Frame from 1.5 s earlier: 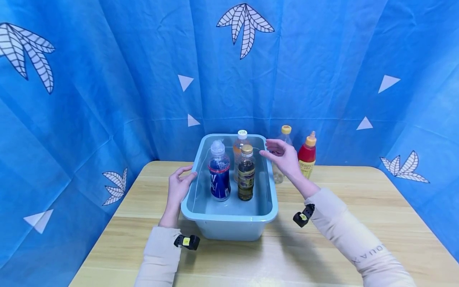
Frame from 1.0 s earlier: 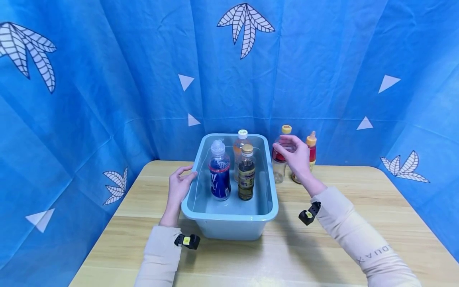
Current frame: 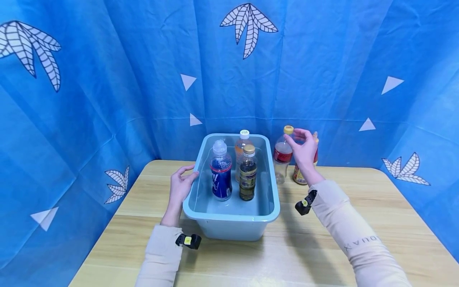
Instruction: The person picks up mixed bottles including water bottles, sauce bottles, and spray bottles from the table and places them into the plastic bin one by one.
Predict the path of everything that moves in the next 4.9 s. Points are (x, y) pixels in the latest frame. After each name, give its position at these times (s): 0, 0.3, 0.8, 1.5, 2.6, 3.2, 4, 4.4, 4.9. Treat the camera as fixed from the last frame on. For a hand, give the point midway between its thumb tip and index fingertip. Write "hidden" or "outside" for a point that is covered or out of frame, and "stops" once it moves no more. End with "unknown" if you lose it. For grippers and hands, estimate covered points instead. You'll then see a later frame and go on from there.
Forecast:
clear plastic bottle with red label and yellow cap: (283, 156) (283, 156) (283, 156) (283, 156) (286, 156) (290, 157) (293, 156) (299, 152) (303, 150)
right hand: (288, 132) (288, 130) (287, 129) (285, 129) (289, 129) (295, 129) (303, 122) (311, 115) (318, 103)

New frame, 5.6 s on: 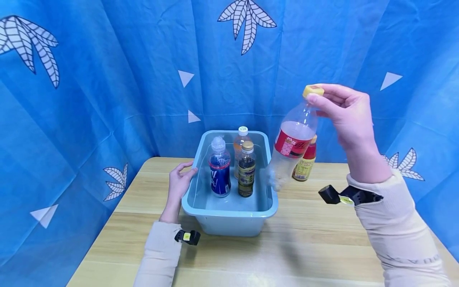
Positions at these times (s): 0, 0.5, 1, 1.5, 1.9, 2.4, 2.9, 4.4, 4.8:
clear plastic bottle with red label and yellow cap: (293, 142) (274, 143) (255, 149) (239, 156) (229, 162) (222, 169) (219, 179) (216, 188) (215, 188)
right hand: (311, 90) (289, 91) (263, 98) (242, 110) (229, 119) (221, 134) (216, 149) (208, 163) (208, 163)

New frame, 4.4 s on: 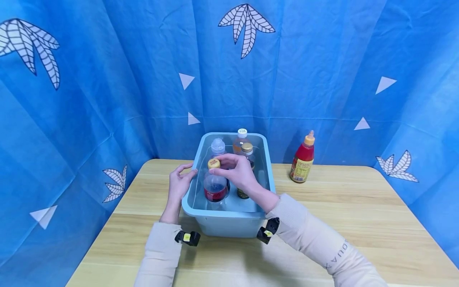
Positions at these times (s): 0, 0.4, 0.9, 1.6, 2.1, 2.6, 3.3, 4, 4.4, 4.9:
right hand: (209, 165) (209, 164) (209, 163) (216, 156) (230, 156) (249, 157) (273, 156) (297, 152) (306, 146) (310, 142)

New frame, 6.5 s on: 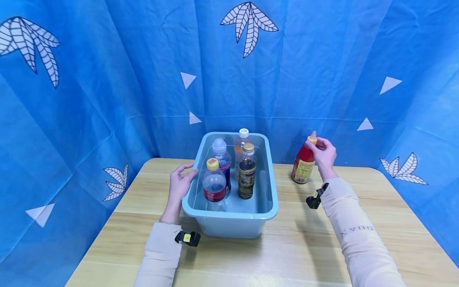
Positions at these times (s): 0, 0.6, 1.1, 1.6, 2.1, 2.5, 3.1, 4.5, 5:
red sauce squeeze bottle with yellow label: (305, 159) (304, 159) (299, 160) (297, 160) (299, 158) (302, 160) (301, 158) (261, 167) (256, 176)
right hand: (308, 139) (307, 140) (304, 140) (303, 139) (306, 130) (308, 128) (310, 119) (265, 130) (259, 143)

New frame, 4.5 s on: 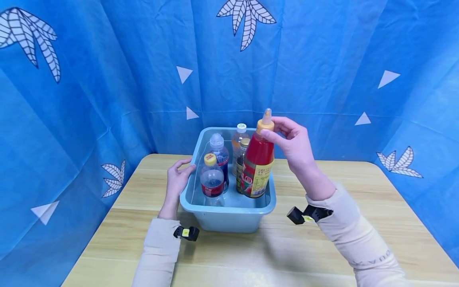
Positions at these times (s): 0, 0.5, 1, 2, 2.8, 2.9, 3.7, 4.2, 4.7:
red sauce squeeze bottle with yellow label: (257, 160) (253, 170) (252, 178) (244, 188) (243, 189) (243, 189) (243, 191) (242, 191) hidden
right hand: (262, 124) (256, 137) (255, 150) (243, 164) (241, 169) stops

